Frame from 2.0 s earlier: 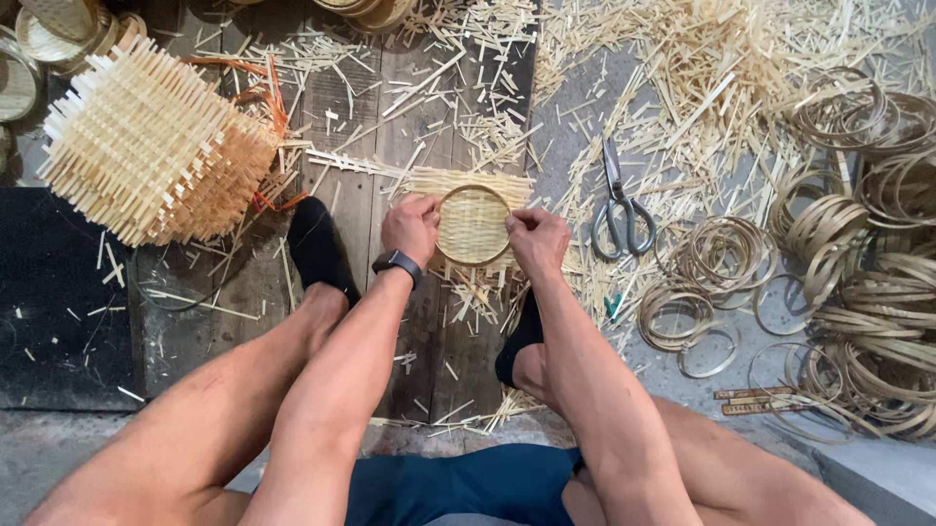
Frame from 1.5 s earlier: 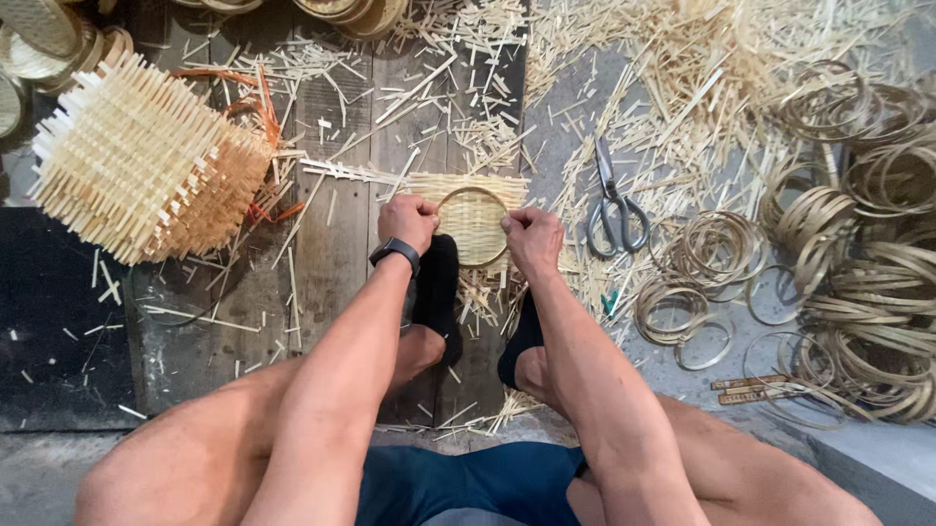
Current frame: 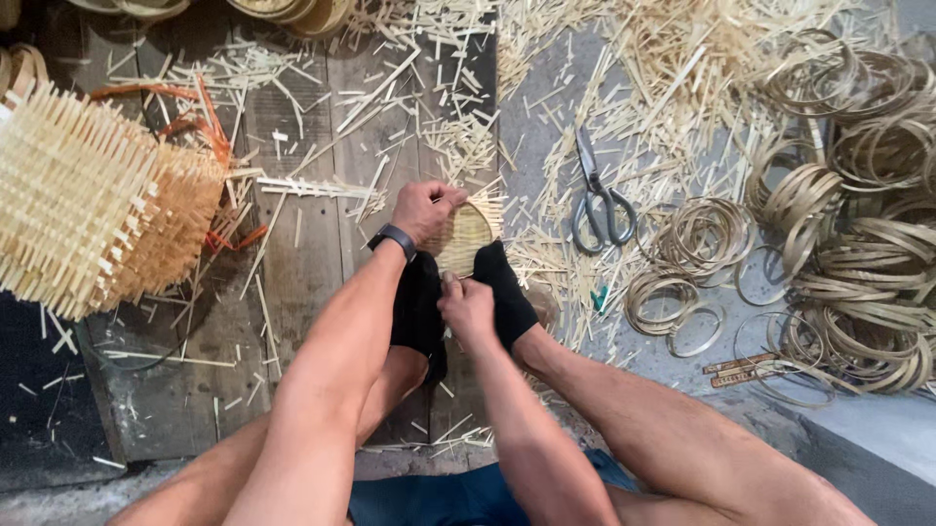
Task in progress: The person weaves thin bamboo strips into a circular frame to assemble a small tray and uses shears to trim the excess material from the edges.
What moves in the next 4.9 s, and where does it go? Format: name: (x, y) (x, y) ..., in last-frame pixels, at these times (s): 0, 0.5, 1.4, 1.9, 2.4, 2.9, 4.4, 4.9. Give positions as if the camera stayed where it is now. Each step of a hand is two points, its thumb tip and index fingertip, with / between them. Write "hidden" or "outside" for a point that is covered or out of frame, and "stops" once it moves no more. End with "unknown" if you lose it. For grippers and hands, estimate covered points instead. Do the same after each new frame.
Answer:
metal shears: (597, 193) (597, 193) (586, 195) (576, 255) (527, 240) (535, 227) (523, 219) (515, 214)
thin bamboo ring: (459, 238) (461, 244) (457, 232) (459, 206) (458, 215) (459, 213) (463, 223) (464, 228)
woven bamboo mat: (464, 235) (461, 244) (458, 232) (460, 203) (458, 212) (459, 210) (464, 219) (465, 225)
round wooden mold with block handle: hidden hidden (461, 232) (462, 206) (458, 214) (459, 210) (464, 223) (465, 230)
left hand: (464, 192)/(457, 194) (459, 200)/(455, 206) (453, 264)/(473, 221) (475, 226)/(470, 190) (483, 234)/(467, 199) (476, 238)/(470, 198) (463, 234)/(466, 205) (475, 238)/(481, 213)
right hand: (449, 274)/(446, 294) (488, 228)/(488, 234) (587, 240)/(607, 220) (564, 273)/(584, 271) (539, 255)/(557, 249) (561, 236)/(573, 227) (535, 232)/(558, 211) (526, 235)/(557, 215)

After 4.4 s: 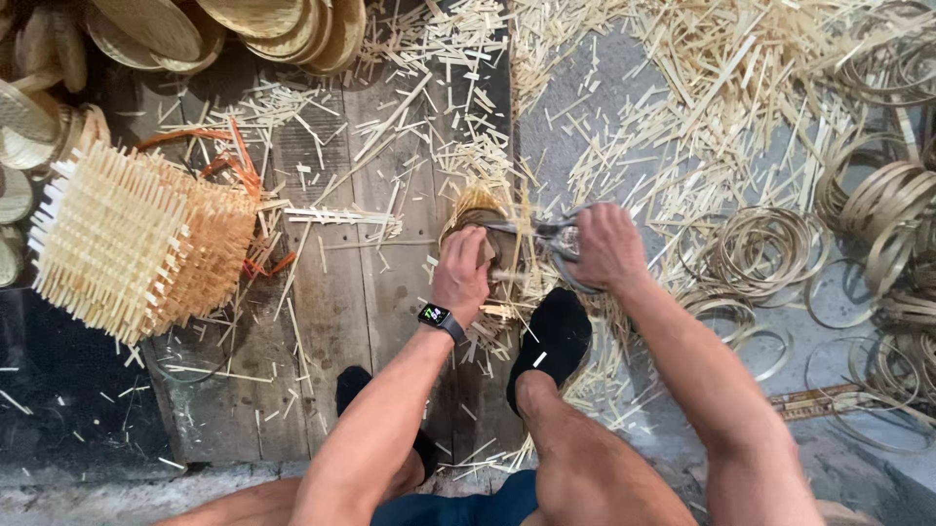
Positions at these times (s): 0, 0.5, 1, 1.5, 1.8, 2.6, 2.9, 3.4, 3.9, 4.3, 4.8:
metal shears: (547, 234) (538, 230) (536, 230) (538, 229) (590, 215) (638, 201) stops
thin bamboo ring: (480, 245) (480, 251) (479, 255) (481, 258) (482, 257) (483, 262) (486, 266) (490, 263) (481, 264) (482, 260) (472, 255)
woven bamboo mat: (480, 241) (480, 248) (482, 254) (483, 258) (485, 257) (483, 262) (486, 266) (490, 263) (481, 264) (482, 260) (475, 253)
round wooden mold with block handle: (481, 245) (482, 253) (482, 257) (485, 262) (486, 261) (486, 265) (486, 265) (486, 265) (486, 265) (484, 266) (494, 275)
left hand: (482, 256)/(481, 227) (492, 260)/(496, 235) (482, 269)/(489, 233) (473, 271)/(496, 246) (473, 267)/(498, 244) (459, 242)/(447, 236) (465, 255)/(456, 242) (465, 249)/(455, 240) (456, 281)/(461, 278) (456, 281)/(455, 269) (459, 239)/(462, 237)
right hand: (561, 247)/(586, 223) (552, 250)/(586, 227) (562, 242)/(585, 226) (565, 241)/(584, 225) (606, 231)/(631, 231) (512, 245)/(517, 244) (515, 247)/(520, 243) (517, 242)/(522, 243) (509, 276)/(514, 279) (518, 268)/(519, 273) (494, 278)/(508, 265)

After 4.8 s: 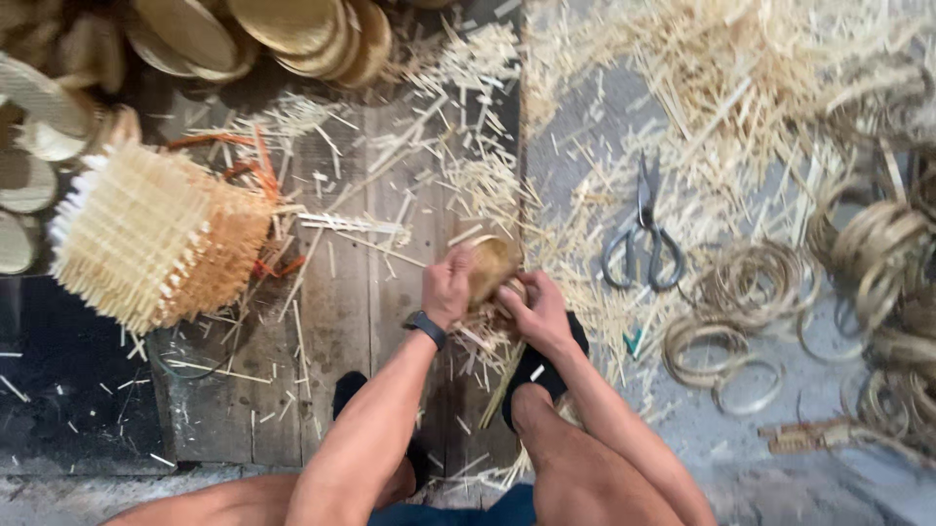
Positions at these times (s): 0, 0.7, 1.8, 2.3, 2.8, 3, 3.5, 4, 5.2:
round wooden mold with block handle: (505, 289) (513, 290) (489, 262) (483, 257) (485, 261) (489, 255) (493, 260) (503, 260) (491, 258)
woven bamboo mat: (132, 234) (132, 234) (131, 222) (131, 214) (124, 157) (211, 210) (316, 189) (279, 168) (346, 187)
left hand: (473, 252)/(476, 252) (388, 130)/(394, 107) (186, 250)/(160, 231) (129, 267)/(121, 266) (78, 213)/(71, 215) (157, 240)/(147, 244) (247, 230)/(243, 234) (239, 212)/(226, 216) (291, 207)/(276, 203)
right hand: (504, 293)/(517, 282) (534, 290)/(525, 288) (525, 268)/(520, 273) (520, 265)/(516, 276) (516, 269)/(512, 279) (524, 267)/(520, 278) (523, 270)/(518, 279) (528, 270)/(522, 277) (512, 274)/(515, 285)

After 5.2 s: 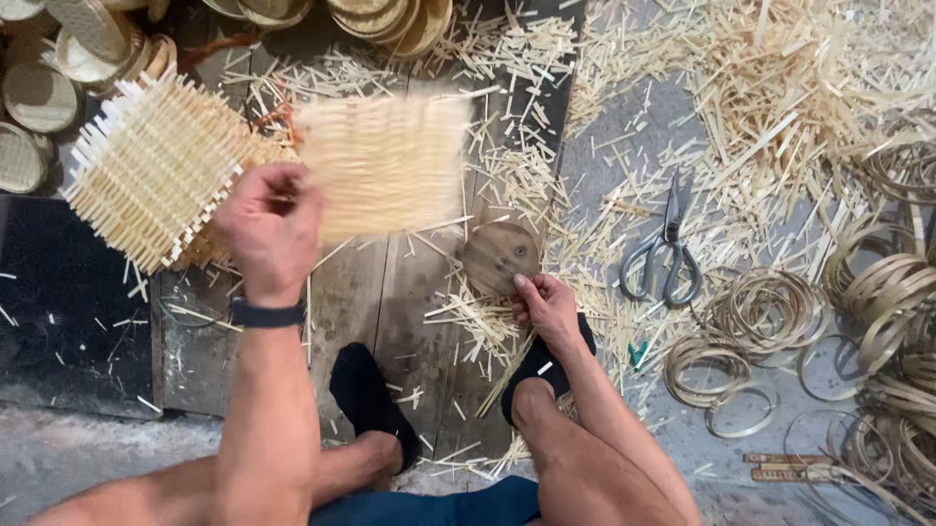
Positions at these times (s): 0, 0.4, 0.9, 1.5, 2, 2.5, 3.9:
woven bamboo mat: (380, 165) (480, 238) (487, 258) (494, 257) (510, 264) stops
thin bamboo ring: (740, 409) (740, 409) (740, 409) (740, 409) (780, 421) (798, 431) (452, 301)
left hand: (318, 179)/(304, 173) (428, 246)/(423, 228) (452, 260)/(443, 245) (455, 257)/(446, 243) (433, 253)/(387, 221) (539, 282)/(542, 251) (403, 204)/(439, 222)
right hand: (519, 277)/(520, 289) (574, 254)/(550, 255) (529, 270)/(543, 258) (531, 273)/(538, 261) (761, 387)/(772, 389) (769, 404)/(776, 392) (561, 248)/(529, 250)

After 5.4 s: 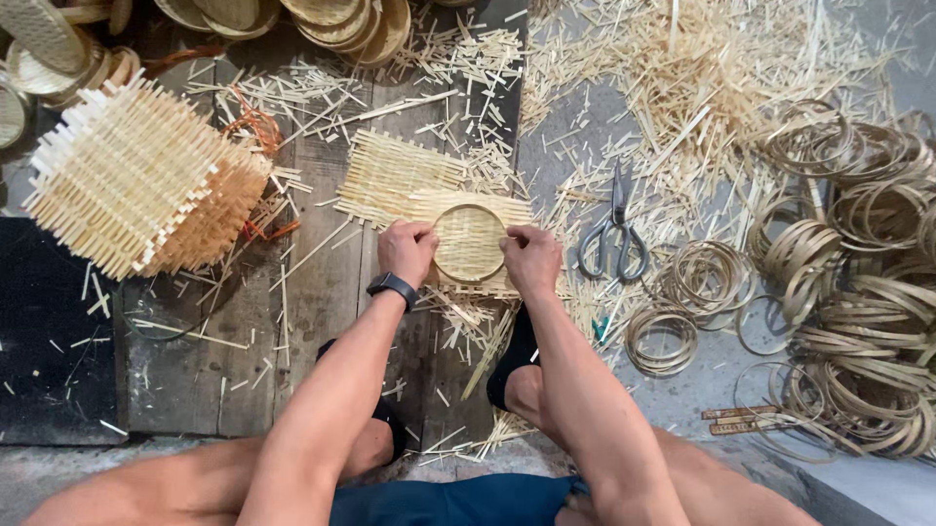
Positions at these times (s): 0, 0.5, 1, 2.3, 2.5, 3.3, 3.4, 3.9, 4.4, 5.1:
metal shears: (616, 226) (616, 226) (616, 226) (616, 226) (616, 226) (616, 226) (616, 226) (616, 226) (601, 234) (589, 264)
woven bamboo mat: (469, 243) (469, 243) (469, 243) (480, 247) (475, 249) (474, 251) (472, 252) (486, 233) (458, 272) (455, 253)
woven bamboo mat: (396, 178) (396, 178) (396, 178) (396, 178) (396, 178) (396, 178) (396, 178) (396, 178) (392, 166) (349, 142)
thin bamboo ring: (469, 243) (466, 242) (467, 242) (473, 250) (469, 252) (472, 253) (470, 252) (483, 236) (458, 272) (456, 261)
left hand: (435, 237)/(431, 227) (432, 236)/(428, 230) (430, 237)/(423, 230) (477, 204)/(479, 208) (479, 207)/(469, 212) (476, 205)/(473, 214) (475, 205)/(472, 215) (479, 243)/(490, 239) (390, 201)/(390, 169) (481, 255)/(495, 226)
right hand: (504, 240)/(513, 230) (502, 241)/(509, 235) (502, 240)/(508, 236) (459, 279)/(452, 291) (459, 281)/(450, 294) (500, 227)/(501, 240) (499, 230)/(501, 242) (690, 180)/(697, 190) (588, 268)/(606, 257) (563, 282)/(579, 296)

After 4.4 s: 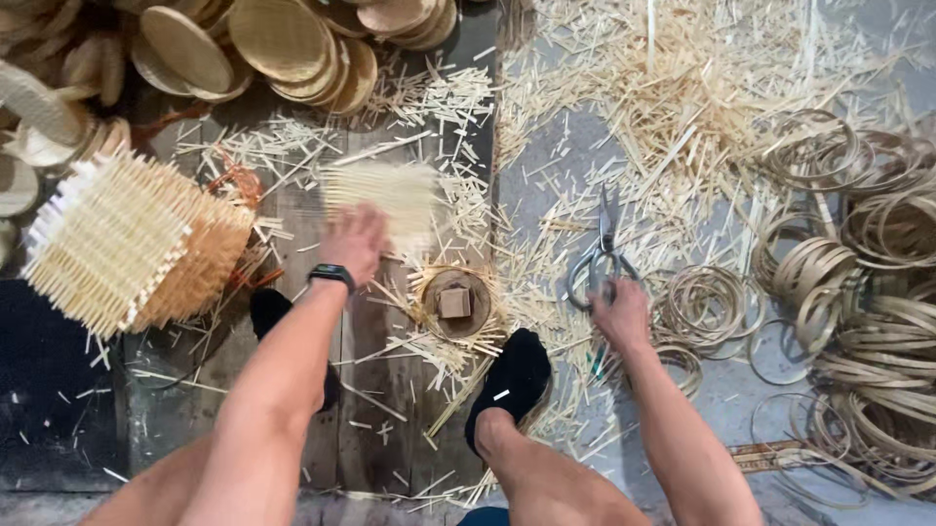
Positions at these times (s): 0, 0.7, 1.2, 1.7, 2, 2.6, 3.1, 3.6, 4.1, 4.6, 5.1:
metal shears: (605, 256) (592, 288) (533, 302) (529, 289) (533, 284) (522, 278) (517, 276) (530, 285) (529, 283) (523, 280) (519, 279)
round wooden mold with block handle: (455, 302) (454, 295) (455, 279) (465, 281) (459, 282) (457, 278) (455, 273) (459, 281) (455, 280) (458, 284) (460, 288)
woven bamboo mat: (455, 302) (450, 284) (455, 272) (465, 274) (459, 277) (457, 273) (454, 267) (459, 274) (458, 276) (461, 281) (462, 285)
woven bamboo mat: (380, 205) (329, 189) stops
thin bamboo ring: (455, 302) (452, 292) (454, 278) (463, 280) (458, 281) (457, 278) (454, 273) (458, 281) (455, 281) (458, 284) (460, 288)
left hand: (384, 237)/(384, 205) (467, 289)/(478, 261) (462, 299)/(450, 265) (462, 300)/(467, 267) (471, 298)/(466, 268) (462, 298)/(472, 262) (460, 294)/(474, 266) (442, 293)/(467, 260) (462, 290)/(452, 255) (473, 301)/(467, 260) (477, 298)/(476, 262)
right hand: (591, 293)/(611, 281) (563, 309)/(582, 322) (528, 327)/(554, 308) (538, 300)/(563, 291) (549, 290)/(569, 287) (542, 288)/(562, 279) (543, 292)/(561, 279) (555, 291)/(569, 284) (545, 293)/(564, 281) (551, 294)/(568, 279) (534, 294)/(565, 279)

